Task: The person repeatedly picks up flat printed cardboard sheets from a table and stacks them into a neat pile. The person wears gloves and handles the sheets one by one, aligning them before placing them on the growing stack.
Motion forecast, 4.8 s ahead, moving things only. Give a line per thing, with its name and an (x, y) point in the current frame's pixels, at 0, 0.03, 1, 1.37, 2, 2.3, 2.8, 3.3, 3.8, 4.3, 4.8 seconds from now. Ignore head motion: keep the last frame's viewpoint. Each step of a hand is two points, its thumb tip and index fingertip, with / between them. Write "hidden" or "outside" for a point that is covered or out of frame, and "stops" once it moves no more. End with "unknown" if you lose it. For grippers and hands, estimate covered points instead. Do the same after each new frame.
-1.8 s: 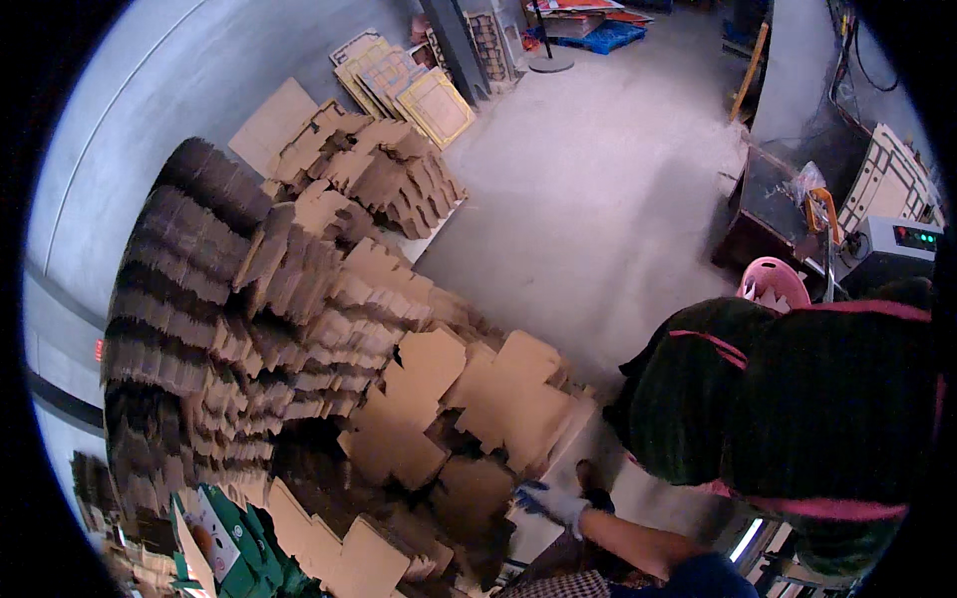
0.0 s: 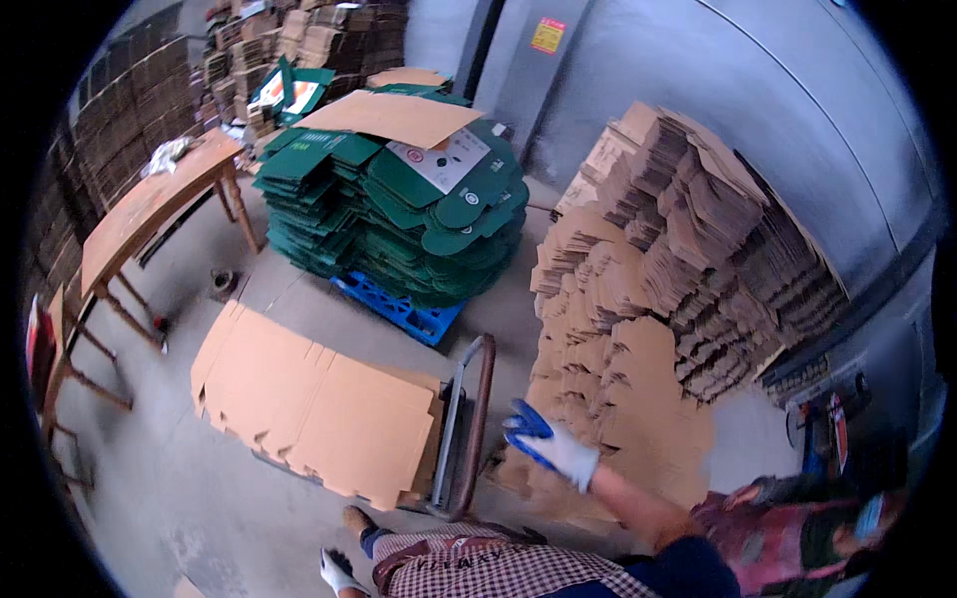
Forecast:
left hand: (322, 547)/(332, 543) (321, 545)/(331, 543) (214, 515)/(226, 523) (159, 502)/(171, 513) (124, 353)/(130, 363) (142, 333)/(145, 343) (198, 227)/(203, 231) (247, 181)/(263, 167) (295, 167)/(314, 156) (335, 166)/(353, 153) (423, 173)/(439, 167)
right hand: (515, 437)/(518, 407) (509, 414)/(514, 391) (289, 470)/(312, 455) (242, 420)/(268, 413) (215, 399)/(231, 413) (211, 353)/(223, 366) (222, 371)/(222, 387) (283, 278)/(299, 296) (408, 230)/(441, 218) (517, 238)/(535, 227) (555, 254)/(566, 246)

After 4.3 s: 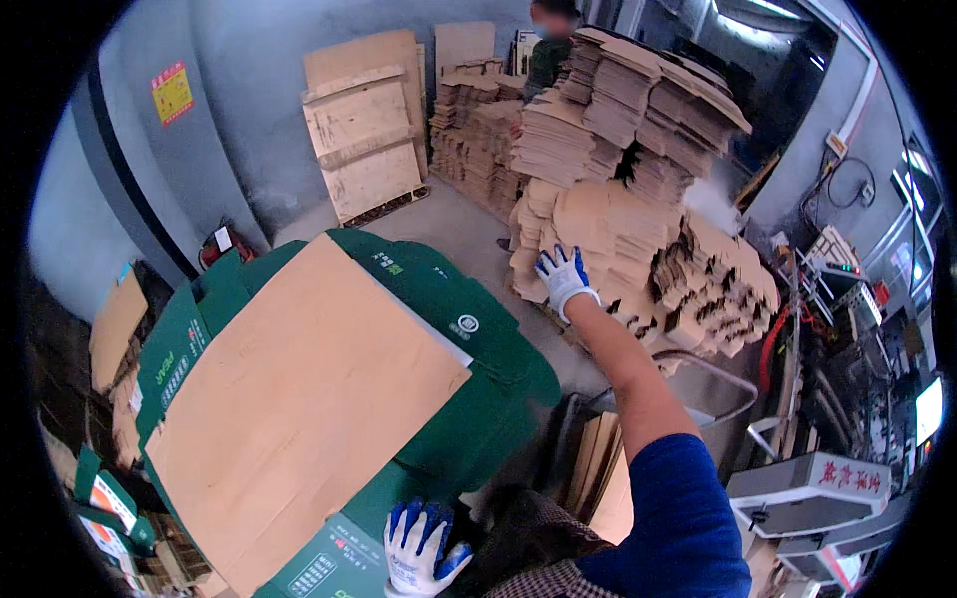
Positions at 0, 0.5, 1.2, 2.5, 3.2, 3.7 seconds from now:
wooden pallet with plywood top: (365, 145) (365, 145) (365, 145) (365, 145) (439, 45) (435, 43)
left hand: (463, 550)/(446, 520) (542, 392)/(522, 363) (496, 162)/(494, 163) (510, 194)/(498, 192) (315, 178)/(322, 169) (324, 207)/(355, 205)
right hand: (549, 291)/(537, 264) (559, 259)/(545, 241) (543, 246)/(534, 228) (557, 233)/(554, 210) (501, 128)/(520, 111) (586, 54)/(635, 27)

